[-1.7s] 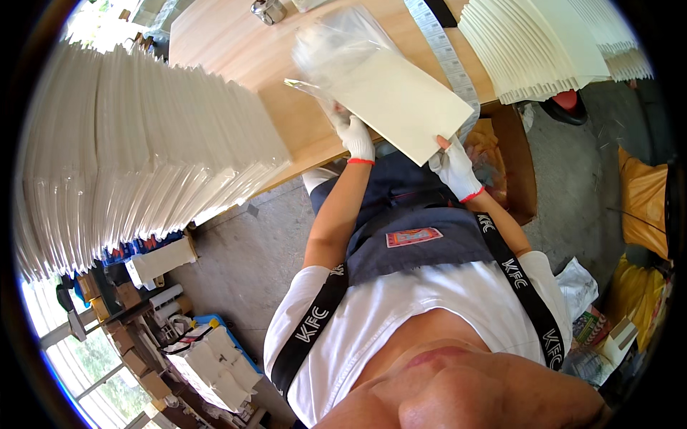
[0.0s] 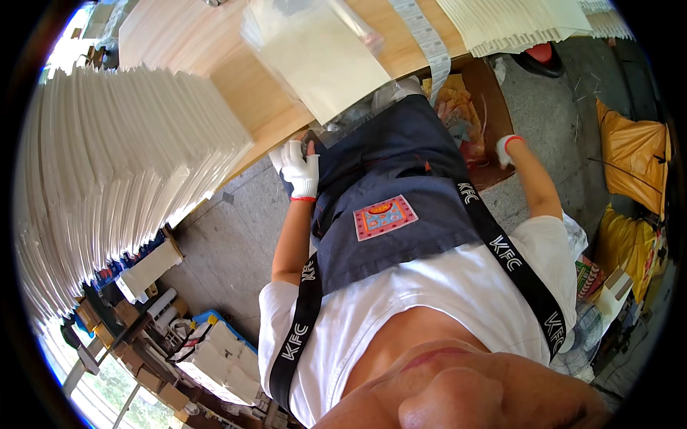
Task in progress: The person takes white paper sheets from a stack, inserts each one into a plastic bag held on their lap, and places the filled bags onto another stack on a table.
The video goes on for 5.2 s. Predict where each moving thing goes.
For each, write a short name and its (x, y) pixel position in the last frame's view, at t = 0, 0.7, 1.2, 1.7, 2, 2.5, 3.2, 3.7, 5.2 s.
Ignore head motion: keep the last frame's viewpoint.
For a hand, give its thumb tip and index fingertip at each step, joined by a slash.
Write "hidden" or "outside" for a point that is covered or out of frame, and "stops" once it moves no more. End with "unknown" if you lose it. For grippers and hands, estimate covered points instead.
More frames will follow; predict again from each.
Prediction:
white paper notebook: (322, 64) (319, 78) (319, 78) (319, 78) (319, 78) (315, 80) (310, 53) hidden hidden
clear plastic bag: (322, 64) (319, 78) (319, 78) (319, 78) (319, 78) (315, 80) (306, 52) hidden hidden
long strip of barcode labels: (427, 39) (427, 39) (414, 45) (432, 28) (413, 19) outside stops
left hand: (310, 145)/(303, 136) (301, 134)/(301, 135) (380, 116)/(383, 109) (417, 97)/(424, 98) (416, 102)/(421, 100) (348, 135)/(356, 133) (304, 113)/(295, 112) unknown
right hand: (491, 133)/(493, 129) (383, 75)/(387, 68) (445, 97)/(446, 92) (453, 113)/(460, 106) (445, 110)/(449, 101) (332, 36)/(327, 39) (381, 63)/(372, 62) unknown

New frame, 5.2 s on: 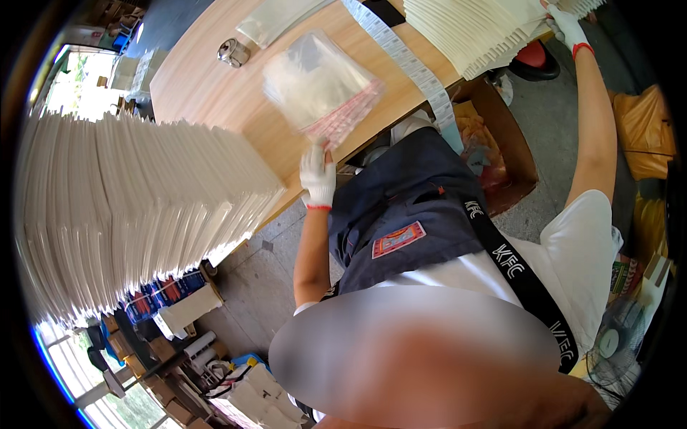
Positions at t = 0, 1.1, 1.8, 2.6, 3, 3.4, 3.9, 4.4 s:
white paper notebook: (521, 13) (402, 94) (385, 121) (363, 108) (349, 106) (343, 110) (347, 112) (340, 112)
clear plastic bag: (323, 88) (303, 87) (312, 92) (358, 105) (350, 110) (344, 114) (348, 116) (340, 114)
left hand: (327, 153)/(325, 141) (314, 131)/(316, 119) (331, 140)/(330, 122) (379, 164)/(385, 162) (354, 170)/(360, 171) (350, 173)/(357, 174) (347, 180)/(353, 182) (355, 178)/(354, 172)
right hand: (544, 3)/(545, 8) (457, 75)/(445, 69) (427, 131)/(423, 123) (401, 136)/(393, 137) (382, 160)/(376, 152) (363, 166)/(364, 159) (469, 110)/(466, 110) (410, 129)/(398, 123)

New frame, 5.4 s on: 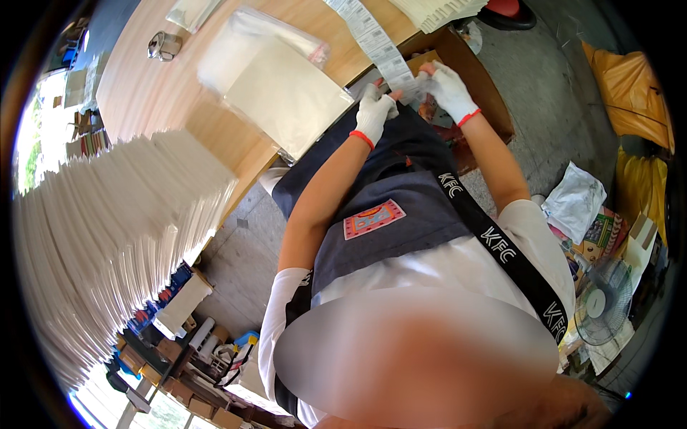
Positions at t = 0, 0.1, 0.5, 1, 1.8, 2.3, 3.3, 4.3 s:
white paper notebook: (288, 97) (288, 97) (288, 97) (288, 97) (290, 92) (149, 50) hidden hidden
clear plastic bag: (288, 97) (288, 97) (288, 97) (288, 97) (290, 92) (147, 56) hidden hidden
long strip of barcode labels: (376, 43) (386, 43) (383, 34) (374, 37) outside stops
small barcode sticker: hidden hidden hidden (416, 92) (275, 52) hidden hidden hidden
left hand: (397, 94)/(380, 80) (398, 90)/(383, 80) (410, 81)/(410, 80) (402, 83)/(409, 83) (300, 150)/(299, 146) (180, 234)/(134, 213) (170, 298)/(168, 309) (211, 203)/(203, 196)
right hand: (430, 66)/(425, 68) (457, 66)/(453, 64) (435, 85)/(437, 72) (429, 95)/(428, 84) (277, 33)/(286, 20) (285, 16)/(267, 13) (54, 191)/(76, 184) (361, 45)/(364, 41)

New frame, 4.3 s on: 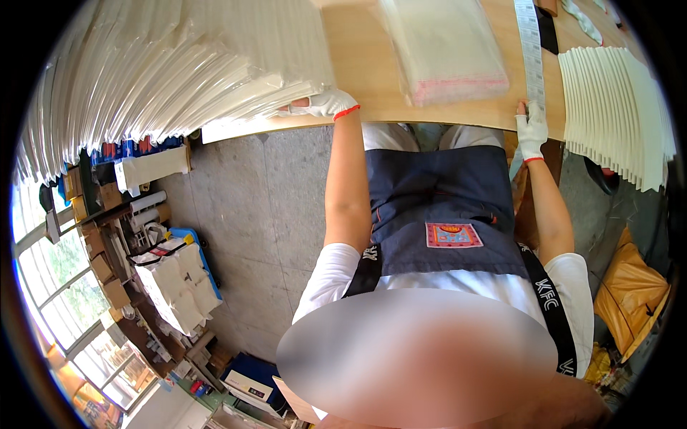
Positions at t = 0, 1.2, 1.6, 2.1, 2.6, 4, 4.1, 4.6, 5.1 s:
white paper notebook: hidden hidden hidden hidden hidden (642, 164) (644, 166) (499, 146) (488, 107)
clear plastic bag: (445, 48) (445, 48) (445, 48) (445, 48) (445, 48) (445, 48) (445, 48) (451, 33) (445, 30)
tall stack of bagged notebooks: (177, 70) outside outside outside hidden hidden hidden hidden hidden
left hand: (289, 101)/(282, 88) (257, 18)/(248, 24) outside outside outside (414, 83)/(414, 73) (443, 88)/(437, 75) (438, 83)/(435, 68) (421, 72)/(430, 65)
right hand: (520, 105)/(523, 104) (531, 123)/(532, 122) (539, 139)/(539, 138) (541, 144)/(541, 143) (523, 122)/(526, 120) (643, 187)/(641, 179) (642, 188)/(642, 180) (544, 161)/(531, 147) (514, 146)/(511, 140)

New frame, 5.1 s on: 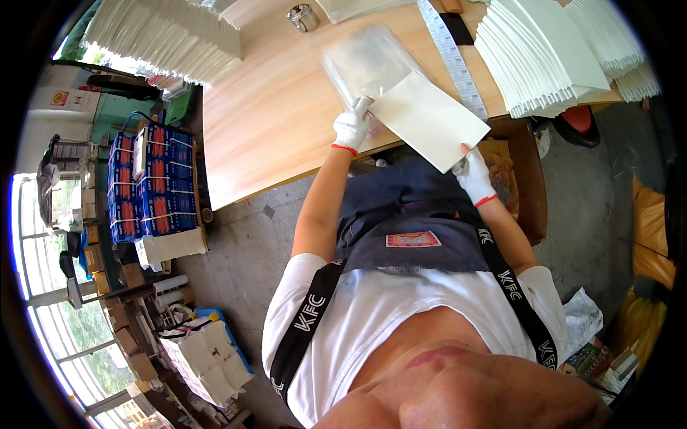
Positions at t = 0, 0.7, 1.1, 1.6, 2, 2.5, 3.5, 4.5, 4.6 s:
white paper notebook: (428, 120) (414, 130) (391, 95) (391, 98) (391, 102) (385, 108) (380, 117) stops
clear plastic bag: (372, 73) (399, 108) (391, 97) (390, 102) (391, 105) (385, 110) (380, 117) stops
long strip of barcode labels: (453, 59) (453, 59) (453, 59) (453, 59) (453, 59) (453, 59) (461, 102) (456, 69) (456, 69)
small barcode sticker: hidden hidden hidden hidden hidden hidden (470, 163) (385, 80) (382, 81)
left hand: (365, 114)/(370, 105) (401, 161)/(406, 158) (388, 157)/(394, 160) (372, 160)/(377, 162) (364, 166)/(362, 165) (366, 165)/(368, 158) (453, 155)/(461, 154) (381, 158)/(392, 160) (380, 159)/(389, 161)
right hand: (463, 142)/(460, 139) (437, 165)/(433, 162) (418, 156)/(407, 157) (378, 161)/(384, 156) (526, 176)/(524, 179) (433, 143)/(432, 134) (483, 170)/(486, 167) (388, 74)/(394, 70) (387, 76)/(394, 69)

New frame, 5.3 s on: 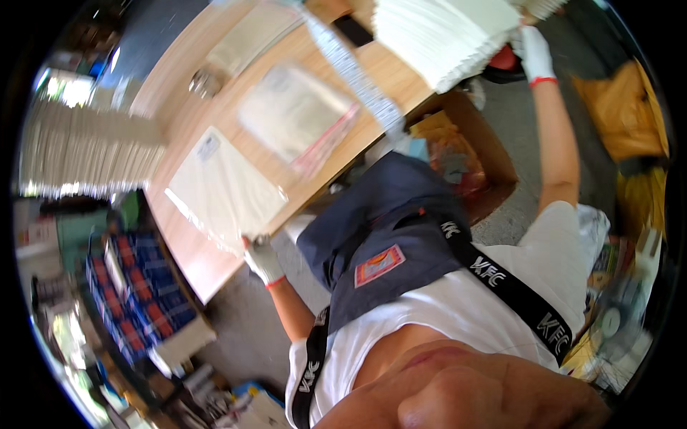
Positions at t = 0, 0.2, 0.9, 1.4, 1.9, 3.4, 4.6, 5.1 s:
white paper notebook: (227, 191) (235, 206) (234, 214) stops
clear plastic bag: (227, 191) (235, 206) (234, 214) stops
white paper notebook: (481, 17) (481, 17) (492, 7) (369, 139) (357, 143) (335, 131) (322, 134) (320, 142)
clear plastic bag: (297, 118) (297, 118) (297, 118) (289, 111) (294, 113) (332, 133) (325, 138) (324, 143)
small barcode sticker: (208, 146) (222, 173) (219, 181) stops
left hand: (241, 235)/(252, 236) (236, 246)/(241, 245) (304, 149)/(300, 142) (288, 149)/(289, 140) (310, 159)/(287, 155) (351, 187)/(356, 186) (323, 203)/(321, 194) (319, 194)/(318, 196)
right hand: (522, 23)/(519, 33) (522, 26)/(517, 30) (508, 25)/(500, 18) (419, 139)/(404, 129) (401, 153)/(394, 148) (378, 162)/(369, 157) (456, 159)/(455, 152) (372, 144)/(378, 137)

